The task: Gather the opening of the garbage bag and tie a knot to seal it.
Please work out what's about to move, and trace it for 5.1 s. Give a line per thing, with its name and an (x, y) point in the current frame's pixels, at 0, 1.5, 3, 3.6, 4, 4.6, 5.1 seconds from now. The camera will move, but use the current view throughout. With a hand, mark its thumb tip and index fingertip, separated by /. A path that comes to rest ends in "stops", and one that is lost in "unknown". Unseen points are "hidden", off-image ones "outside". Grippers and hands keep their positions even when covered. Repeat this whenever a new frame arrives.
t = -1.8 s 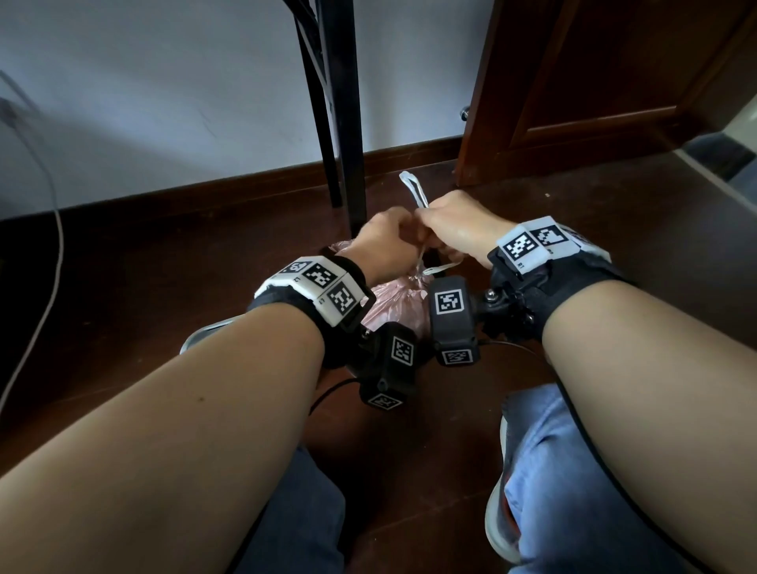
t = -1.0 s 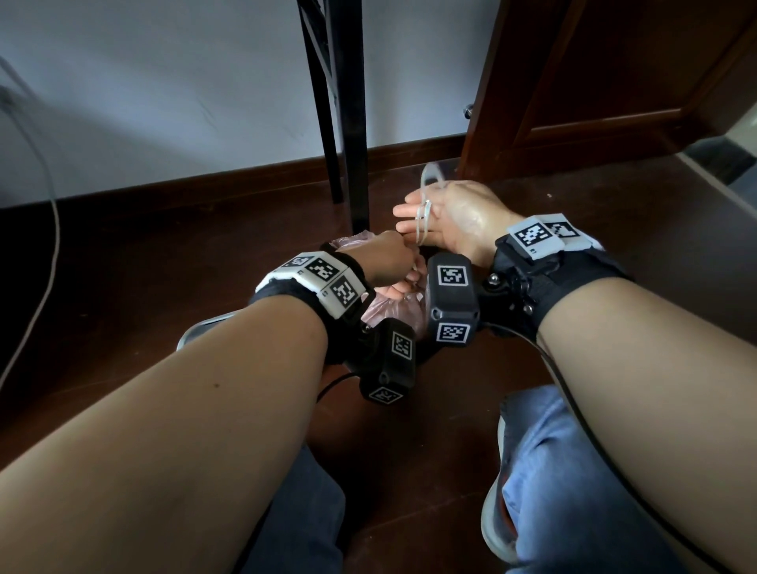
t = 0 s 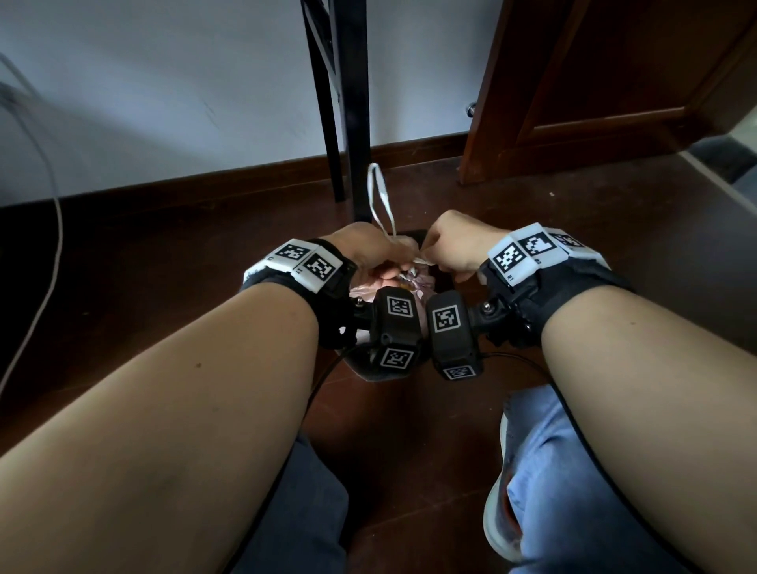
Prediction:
left hand: (412, 261)/(413, 264) (414, 257)/(417, 249) (396, 255)/(409, 267) (412, 264)/(423, 259) (429, 255)/(423, 272) (424, 259)/(418, 273) (423, 251)/(427, 260)
right hand: (416, 251)/(424, 260) (421, 266)/(413, 260) (447, 241)/(438, 255) (423, 249)/(419, 249) (432, 234)/(410, 236) (424, 262)/(406, 262) (446, 262)/(444, 271)

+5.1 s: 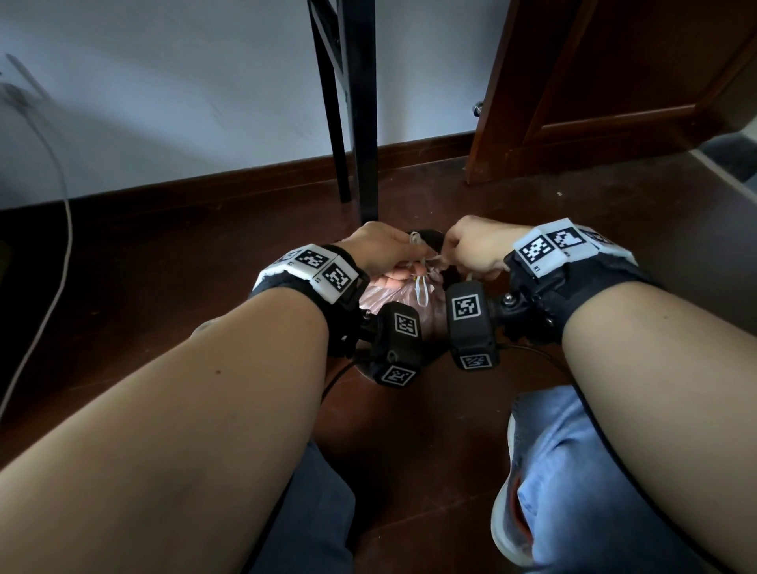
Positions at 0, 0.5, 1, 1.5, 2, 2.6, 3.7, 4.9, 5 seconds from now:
left hand: (431, 250)/(434, 260) (424, 259)/(427, 263) (431, 263)/(416, 258) (422, 265)/(415, 257) (417, 261)/(418, 254) (411, 250)/(416, 248) (422, 258)/(426, 253) (410, 269)/(407, 263) (407, 272)/(402, 268)
right hand: (454, 261)/(452, 271) (439, 268)/(443, 267) (434, 271)/(436, 269) (434, 255)/(410, 259) (434, 257)/(411, 250) (420, 256)/(410, 254) (432, 269)/(420, 265) (447, 253)/(440, 258) (448, 254)/(441, 259)

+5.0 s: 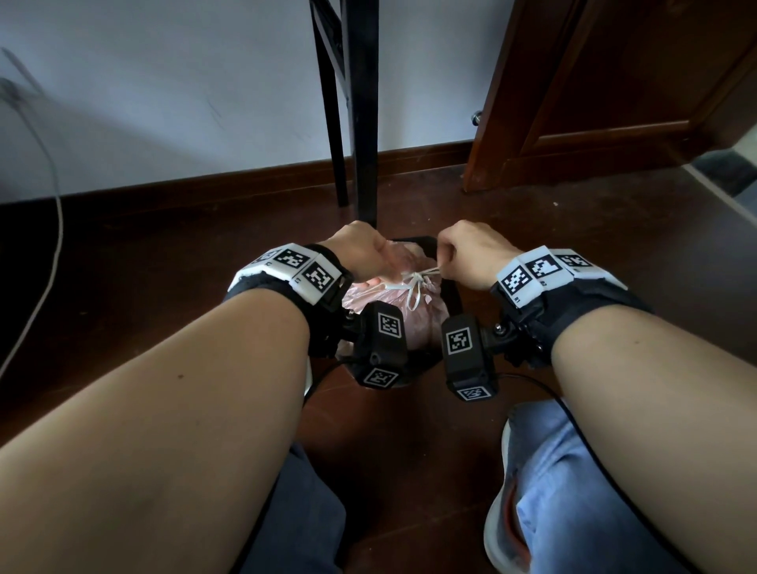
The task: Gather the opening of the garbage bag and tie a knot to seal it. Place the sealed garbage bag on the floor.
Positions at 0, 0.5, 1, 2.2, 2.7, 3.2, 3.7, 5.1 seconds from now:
filled pink drawstring garbage bag: (400, 299) (395, 299) (388, 298) (381, 288) (403, 259) (439, 190) (542, 207) (569, 231)
left hand: (405, 278)/(400, 274) (369, 272)/(373, 250) (361, 279)/(358, 276) (345, 308)/(329, 308) (350, 263)/(350, 260) (387, 139)/(380, 177) (451, 189)/(459, 189) (501, 201)/(504, 199)
right hand: (446, 262)/(439, 266) (441, 295)/(448, 263) (392, 312)/(408, 256) (407, 272)/(407, 264) (438, 190)/(447, 180) (535, 19)/(555, 14) (672, 39)/(701, 41) (577, 255)/(587, 255)

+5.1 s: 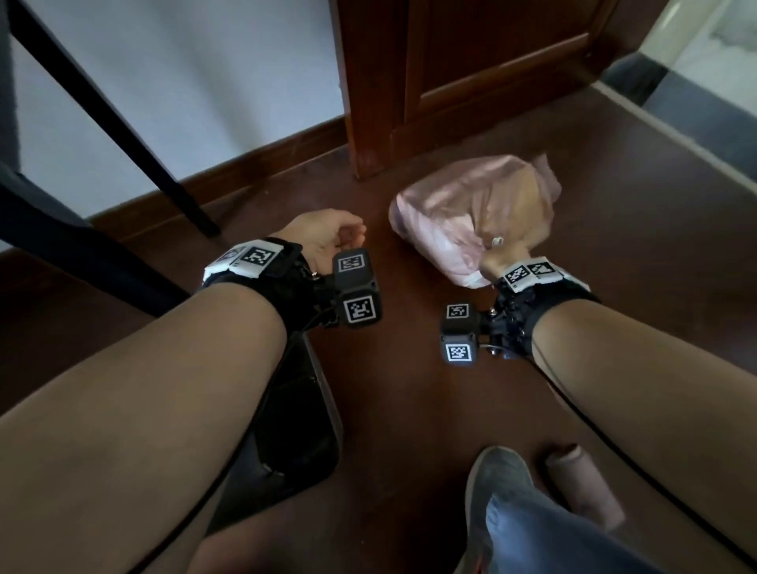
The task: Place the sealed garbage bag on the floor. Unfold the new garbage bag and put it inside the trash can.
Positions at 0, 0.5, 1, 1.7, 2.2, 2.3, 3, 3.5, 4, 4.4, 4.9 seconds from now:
filled pink drawstring garbage bag: (473, 215) (450, 218) stops
roll of pink garbage bags: (584, 486) (584, 486) (584, 486) (580, 486) (578, 485) (577, 485) (528, 483) (437, 479) outside (42, 572) (35, 487)
left hand: (361, 224)/(359, 225) (361, 232)/(359, 230) (383, 262)/(375, 260) (457, 497)/(479, 490) (492, 449)/(498, 457) (489, 448)/(496, 457) (475, 462)/(476, 464) (389, 496)/(395, 506) outside outside/(17, 540) (28, 478)/(3, 498)
right hand: (482, 257)/(496, 250) (438, 275)/(440, 263) (451, 296)/(436, 299) (484, 493)/(471, 478) (584, 480)/(586, 480) (587, 468)/(598, 477) (508, 493)/(522, 490) (426, 478)/(437, 477) outside/(143, 569) outside/(53, 536) outside/(46, 467)

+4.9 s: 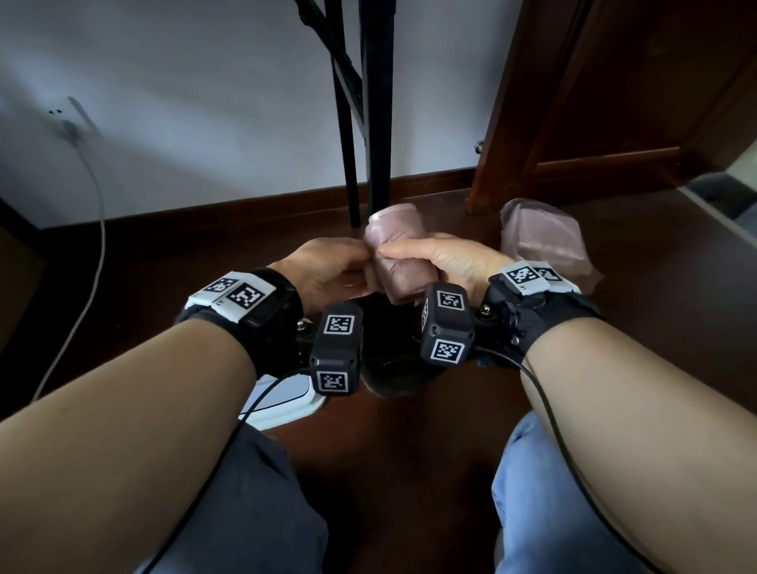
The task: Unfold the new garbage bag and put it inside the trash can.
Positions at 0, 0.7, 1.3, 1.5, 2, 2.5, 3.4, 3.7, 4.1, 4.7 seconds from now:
roll of pink garbage bags: (401, 252) (396, 256) (408, 252) (403, 254) (399, 257) (411, 263) (424, 262) (413, 262) (406, 257) (416, 259)
left hand: (375, 260)/(379, 257) (365, 246)/(376, 253) (359, 249)/(363, 252) (344, 201)/(394, 240) (370, 243)/(383, 247) (379, 247)/(385, 255) (337, 256)/(327, 235) (374, 269)/(388, 267) (378, 262)/(398, 264) (375, 269)/(393, 269)
right hand: (382, 255)/(390, 255) (371, 247)/(387, 250) (383, 246)/(383, 251) (370, 240)/(391, 247) (381, 248)/(387, 252) (367, 250)/(397, 247) (392, 260)/(415, 253) (368, 251)/(394, 252) (368, 255)/(389, 247) (377, 253)/(403, 252)

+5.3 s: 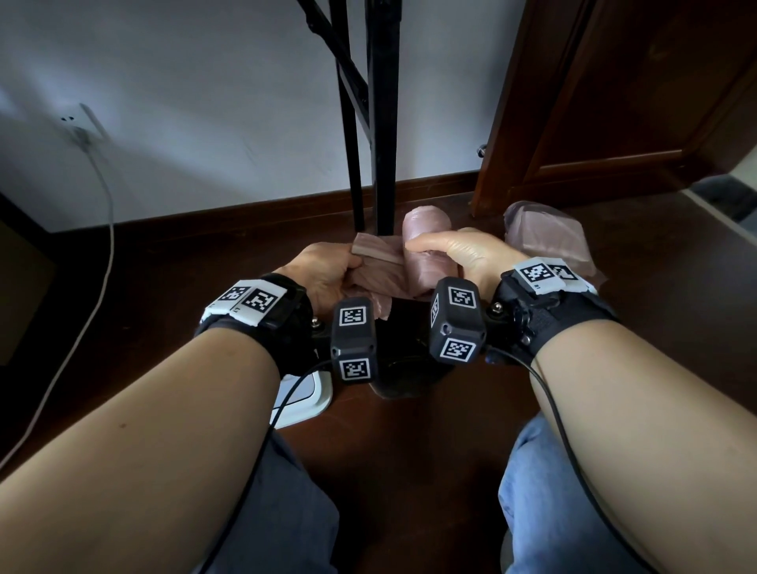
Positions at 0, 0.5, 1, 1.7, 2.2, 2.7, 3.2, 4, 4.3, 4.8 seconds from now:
roll of pink garbage bags: (429, 251) (434, 251) (414, 244) (422, 252) (435, 254) (436, 254) (439, 253) (416, 250) stops
left hand: (358, 266)/(380, 264) (352, 266)/(357, 258) (394, 254)/(413, 256) (378, 257)/(391, 252) (379, 242)/(395, 237) (353, 244)/(373, 236) (333, 250)/(339, 239) (391, 253)/(403, 262) (393, 265)/(396, 270) (383, 248)/(390, 256)
right hand: (395, 242)/(427, 254) (394, 240)/(424, 255) (391, 243)/(397, 251) (407, 239)/(400, 243) (387, 235)/(411, 249) (412, 239)/(415, 246) (395, 234)/(419, 255) (375, 232)/(391, 237) (378, 238)/(382, 243) (380, 231)/(408, 244)

